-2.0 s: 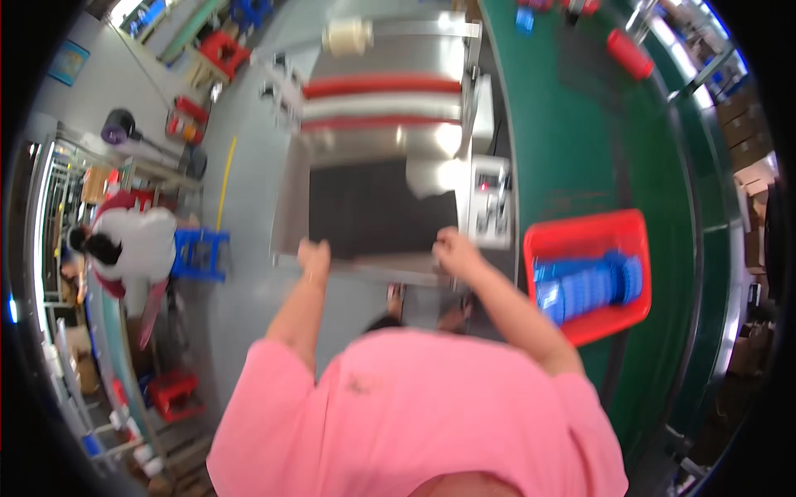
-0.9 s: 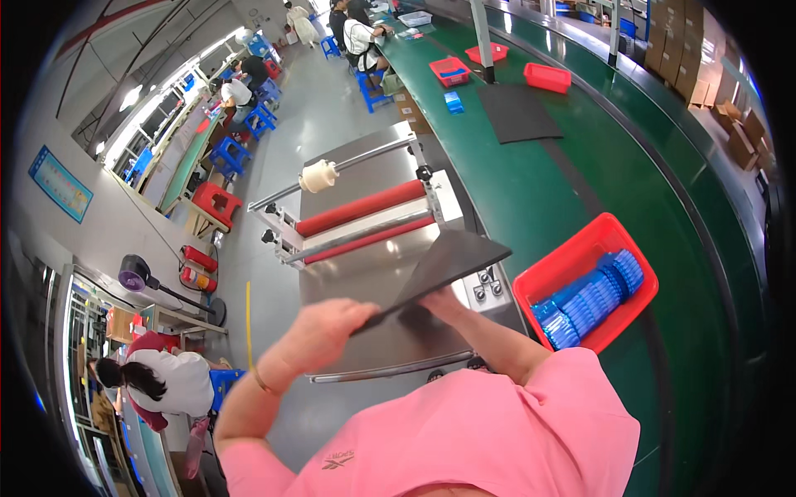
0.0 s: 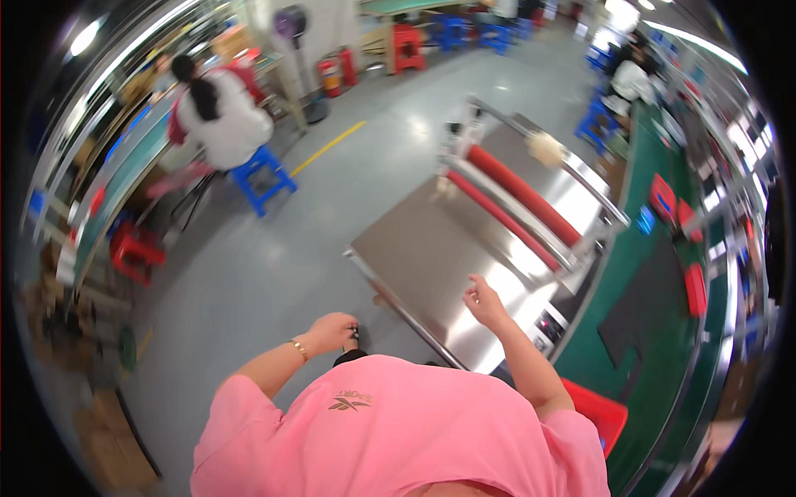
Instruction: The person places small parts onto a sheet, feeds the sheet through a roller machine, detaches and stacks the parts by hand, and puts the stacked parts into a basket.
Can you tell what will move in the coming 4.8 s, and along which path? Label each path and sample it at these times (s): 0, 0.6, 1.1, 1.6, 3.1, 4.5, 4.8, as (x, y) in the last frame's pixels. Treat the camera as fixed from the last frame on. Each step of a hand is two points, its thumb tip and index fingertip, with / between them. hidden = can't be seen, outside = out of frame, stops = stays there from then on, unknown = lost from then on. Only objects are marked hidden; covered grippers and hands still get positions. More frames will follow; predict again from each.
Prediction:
left hand: (349, 333)/(353, 324) (258, 360)/(260, 362) (252, 235)/(255, 235) (275, 133)/(277, 135) (523, 88)/(522, 88) (643, 244)/(645, 251) (643, 291)/(647, 294)
right hand: (466, 297)/(470, 278) (399, 270)/(416, 254) (355, 193)/(352, 192) (373, 175)/(373, 184) (503, 150)/(510, 169) (505, 139)/(506, 158) unknown

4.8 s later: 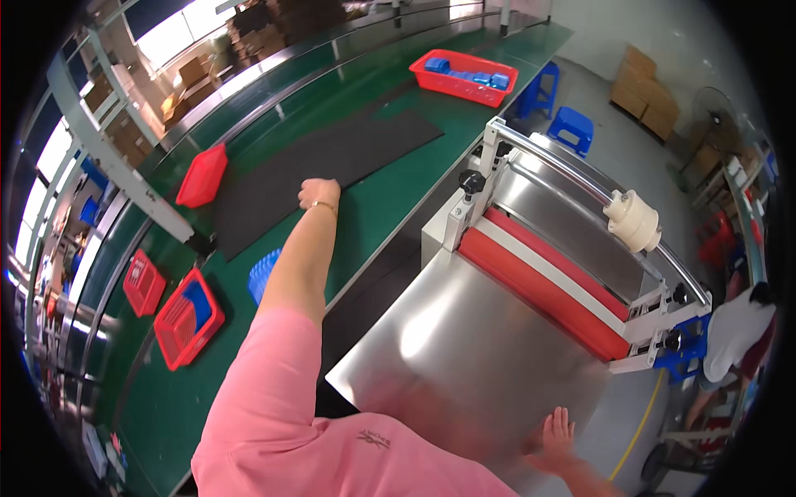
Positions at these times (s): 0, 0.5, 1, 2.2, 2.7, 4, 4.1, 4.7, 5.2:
black sheet with notched corner: (348, 150) (302, 121) (429, 366) (461, 388) (453, 390) stops
stack of blue plastic cards: hidden hidden hidden (281, 265) (274, 266) (406, 385) (410, 376) (405, 343) (404, 322)
blue ribbed plastic card: hidden hidden hidden hidden hidden hidden hidden (412, 361) (467, 317)
left hand: (320, 185)/(306, 188) (307, 79)/(307, 60) (305, 270)/(390, 195) (408, 298)/(404, 255) (287, 270)/(271, 235) (409, 393)/(434, 374) (411, 382)/(433, 368) (423, 344)/(432, 330) (418, 311)/(422, 303)

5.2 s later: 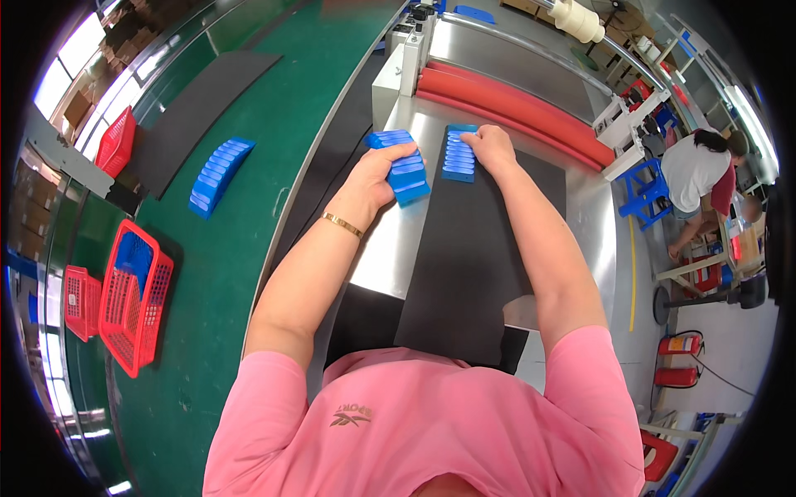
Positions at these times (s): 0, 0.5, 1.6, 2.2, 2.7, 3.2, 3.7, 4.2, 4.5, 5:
stack of blue plastic cards: (400, 166) (413, 172) (436, 185) (448, 187) (449, 198) (470, 197) (454, 209) (447, 225) (434, 238) (393, 251)
blue ribbed plastic card: hidden hidden hidden hidden hidden (536, 168) (550, 184) stops
blue ribbed plastic card: hidden hidden hidden hidden hidden hidden hidden hidden (447, 262) (424, 244)
left hand: (413, 146)/(411, 144) (425, 164)/(427, 151) (448, 174)/(451, 164) (469, 174)/(464, 167) (465, 188)/(466, 177) (493, 202)/(490, 186) (471, 216)/(474, 196) (464, 224)/(473, 212) (436, 213)/(450, 212) (406, 225)/(418, 220)
right hand: (462, 138)/(475, 143) (455, 142)/(469, 154) (492, 168)/(506, 175) (520, 165)/(528, 173) (520, 176)/(533, 183) (545, 170)/(544, 182) (544, 174)/(556, 186) (458, 200)/(455, 204) (445, 215)/(444, 214) (437, 210)/(451, 221)

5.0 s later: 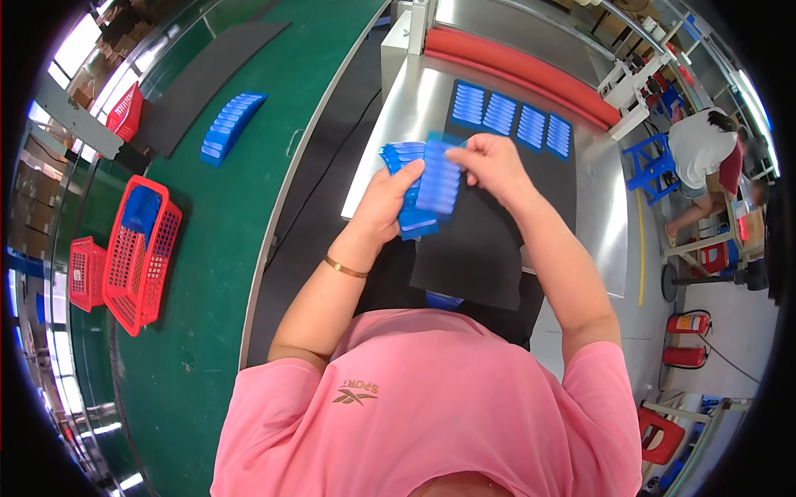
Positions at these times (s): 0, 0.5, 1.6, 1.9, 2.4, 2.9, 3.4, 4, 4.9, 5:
stack of blue plastic cards: (408, 189) (406, 184) (430, 190) (436, 184) (405, 173) (459, 195) (414, 163) (428, 154) (395, 178) (395, 179)
blue ribbed plastic card: (440, 175) (458, 168) stops
blue ribbed plastic card: hidden hidden hidden (498, 184) (530, 185) (532, 177) stops
blue ribbed plastic card: hidden hidden hidden hidden hidden (490, 197) (560, 199) (563, 193) stops
left hand: (421, 162)/(432, 161) (415, 173)/(419, 157) (441, 181)/(445, 168) (458, 180)/(455, 165) (422, 154)/(422, 146) (484, 201)/(484, 182) (435, 145)/(436, 141) (450, 143)/(452, 141) (406, 154)/(412, 148) (403, 155)/(414, 149)
right hand: (451, 152)/(465, 163) (467, 138)/(484, 139) (485, 179)/(493, 192) (515, 177)/(517, 192) (539, 177)/(551, 192) (512, 188)/(518, 199) (566, 188)/(579, 198) (478, 215)/(477, 176) (441, 179)/(445, 143) (446, 175)/(446, 139)

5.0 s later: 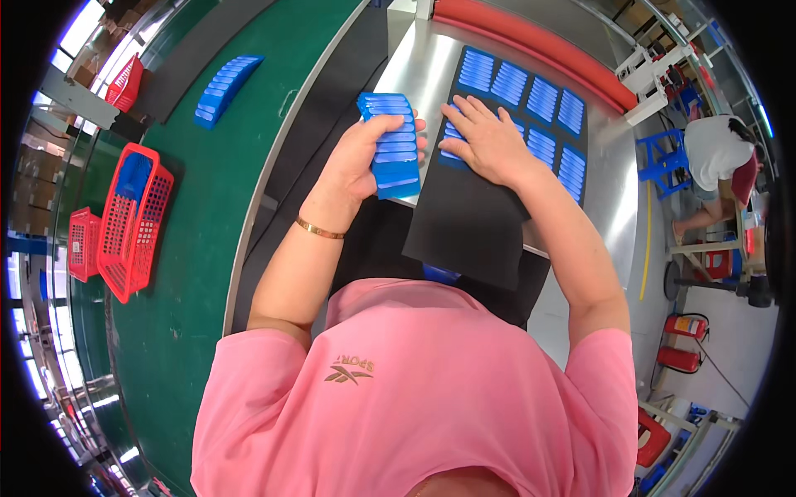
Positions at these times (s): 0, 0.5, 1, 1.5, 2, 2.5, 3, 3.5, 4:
black sheet with notched corner: (495, 159) (501, 167) (501, 167) (501, 167) (506, 168) (539, 128) (558, 77) stops
stack of blue plastic cards: (392, 144) (414, 210) (380, 217) (404, 228) (393, 194) (429, 143) (396, 38) (317, 19) (337, 12)
blue ribbed plastic card: hidden hidden hidden (477, 219) (527, 43) stops
left hand: (400, 119)/(413, 114) (445, 213)/(452, 193) (387, 202)/(401, 182) (429, 233)/(437, 206) (411, 184)/(416, 170) (448, 134)/(452, 127) (411, 43)/(409, 38) (320, 20)/(316, 10) (327, 16)/(329, 2)
right hand: (447, 143)/(450, 106) (456, 206)/(472, 222) (458, 206)/(481, 223) (500, 227)/(512, 243) (550, 232)/(544, 232) (542, 190)/(543, 172) (584, 165)/(586, 157) (615, 182)/(613, 182) (616, 182)/(615, 181)

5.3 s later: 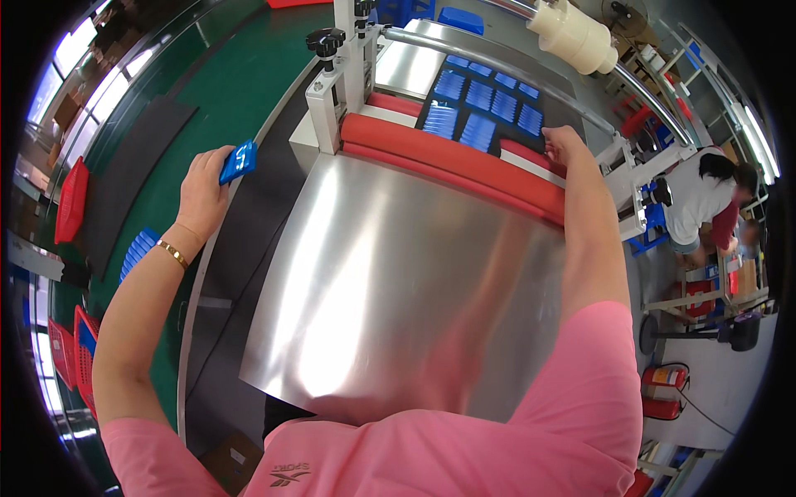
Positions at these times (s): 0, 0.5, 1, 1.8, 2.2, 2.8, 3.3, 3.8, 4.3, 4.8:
black sheet with notched corner: (480, 104) (484, 101) (481, 94) (472, 81) (476, 78) stops
rectangular black sheet: (139, 174) (139, 174) (139, 174) (139, 174) (139, 174) (139, 174) (139, 174) (134, 166) (118, 110) (411, 335)
stack of blue plastic cards: (234, 165) (234, 166) (234, 167) (235, 168) (239, 171) (247, 160) (90, 151) (61, 254) (56, 215) (230, 286)
right hand: (541, 130)/(543, 138) (543, 129)/(544, 128) (516, 128)/(514, 125) (492, 102)/(491, 95) (465, 76)/(463, 77) (459, 77)/(450, 81) (212, 131)/(216, 132) (139, 164)/(145, 158) (118, 3)/(122, 12) (500, 338)/(495, 297)

